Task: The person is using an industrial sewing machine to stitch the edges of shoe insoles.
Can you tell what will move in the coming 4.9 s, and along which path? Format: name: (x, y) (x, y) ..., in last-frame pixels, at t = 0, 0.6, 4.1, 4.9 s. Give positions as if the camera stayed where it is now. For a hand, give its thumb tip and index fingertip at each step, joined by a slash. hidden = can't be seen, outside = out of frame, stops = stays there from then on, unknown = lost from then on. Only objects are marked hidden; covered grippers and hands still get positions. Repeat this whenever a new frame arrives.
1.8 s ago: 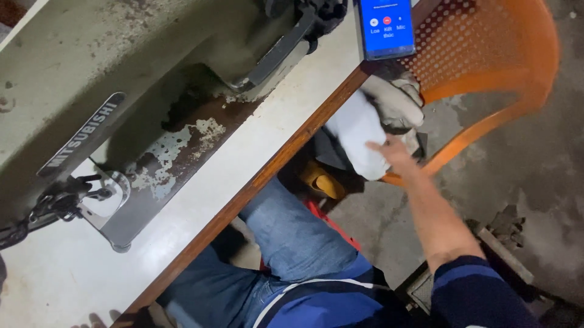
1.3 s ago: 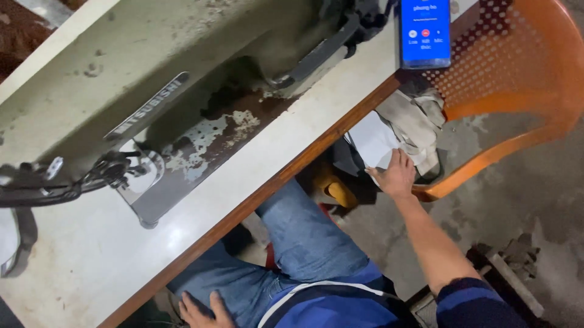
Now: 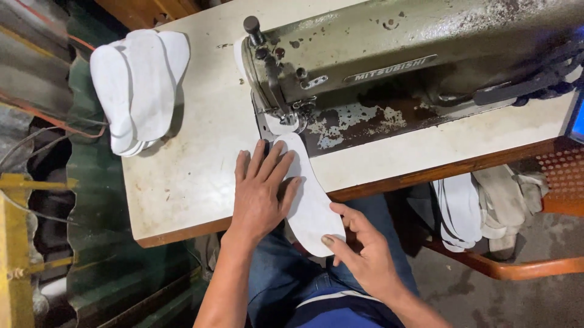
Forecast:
white insole: (307, 195) (303, 189) (300, 180) (300, 179)
right hand: (327, 238)/(330, 208) (338, 230)/(329, 208) unknown

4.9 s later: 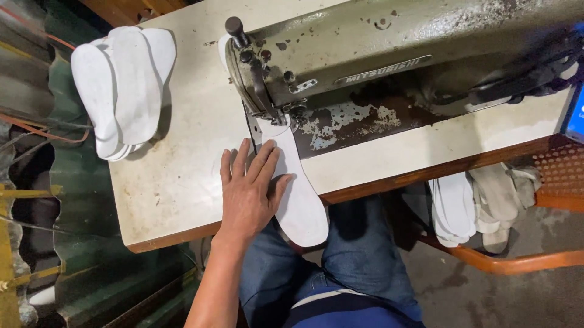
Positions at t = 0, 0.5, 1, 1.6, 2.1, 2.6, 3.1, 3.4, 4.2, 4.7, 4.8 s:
white insole: (292, 185) (291, 185) (289, 180) (288, 172) (286, 163) (283, 156) (279, 151) (278, 146) (271, 137) stops
white insole: (242, 84) (242, 84) (242, 84) (242, 84) (242, 84) (242, 84) (242, 84) (242, 84) (242, 84) (197, 39) (196, 57)
left hand: (290, 177)/(278, 150) (288, 175)/(277, 148) (285, 171)/(274, 141) (281, 167)/(269, 139) (276, 163)/(268, 138) (276, 173)/(272, 150) (276, 174)/(272, 149) (274, 168)/(269, 141) (242, 121)/(246, 95) (218, 84)/(201, 73) (220, 96)/(201, 80)

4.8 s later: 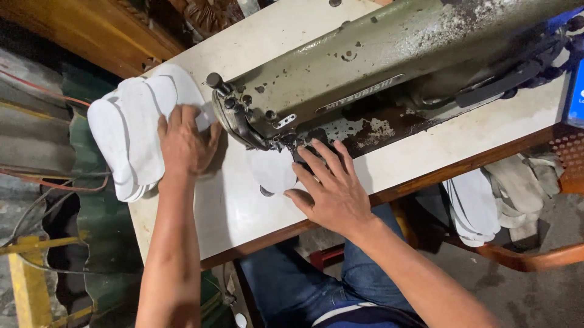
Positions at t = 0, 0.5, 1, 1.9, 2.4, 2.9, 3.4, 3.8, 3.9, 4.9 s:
white insole: (265, 157) (262, 154) (257, 153) (239, 170) (256, 185) (275, 185) (280, 181) (277, 175) (277, 174) (274, 165)
white insole: (187, 98) (179, 133) stops
left hand: (218, 126)/(199, 114) (245, 149)/(252, 125) (241, 141)/(243, 122) (242, 198)/(232, 178) (257, 227)/(246, 207) (294, 247)/(288, 231) (290, 233)/(288, 218) (288, 227)/(284, 211) (287, 224)/(283, 211) (278, 203)/(267, 185)
right hand: (285, 191)/(292, 167) (288, 189)/(293, 162) (287, 188)/(292, 163) (286, 190)/(291, 162) (290, 190)/(288, 161) (295, 182)/(293, 164) (298, 181)/(294, 165) (298, 183)/(292, 165) (300, 183)/(295, 166) (291, 188)/(292, 161)

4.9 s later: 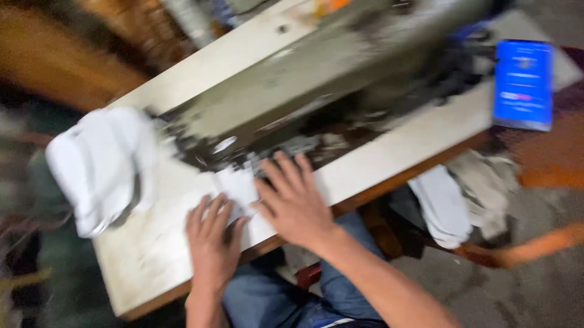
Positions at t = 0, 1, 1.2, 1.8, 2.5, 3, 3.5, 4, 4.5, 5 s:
white insole: (237, 184) (227, 178) (227, 178) (193, 164) (228, 212) (237, 205) (231, 199) (232, 194) (230, 187) (228, 181)
left hand: (246, 221)/(233, 204) (209, 156)/(206, 134) (207, 154)/(202, 132) (191, 168)/(181, 150) (259, 275)/(238, 253) (266, 256)/(266, 242) (261, 248)/(247, 231) (257, 237)/(244, 220) (248, 226)/(236, 209) (241, 216)/(231, 199)

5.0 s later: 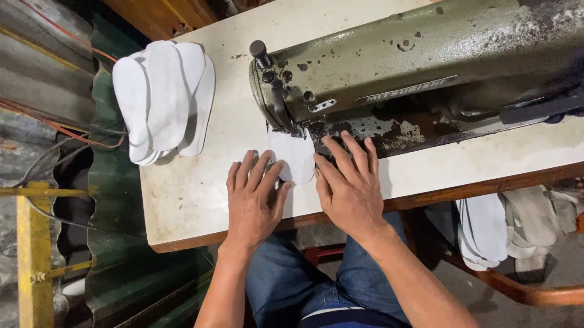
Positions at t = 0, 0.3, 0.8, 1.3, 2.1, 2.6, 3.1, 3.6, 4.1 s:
white insole: (290, 146) (290, 143) (288, 140) (275, 111) (259, 100) stops
off-white insole: (166, 96) (166, 96) (166, 96) (166, 96) (166, 95) (158, 90) (157, 71) (112, 82) (153, 92)
left hand: (290, 184)/(283, 165) (288, 177)/(282, 156) (288, 164)/(281, 144) (290, 157)/(277, 138) (200, 138)/(177, 113) (175, 120)/(162, 101) (155, 119)/(130, 83) (111, 112)/(86, 71) (200, 126)/(181, 94)

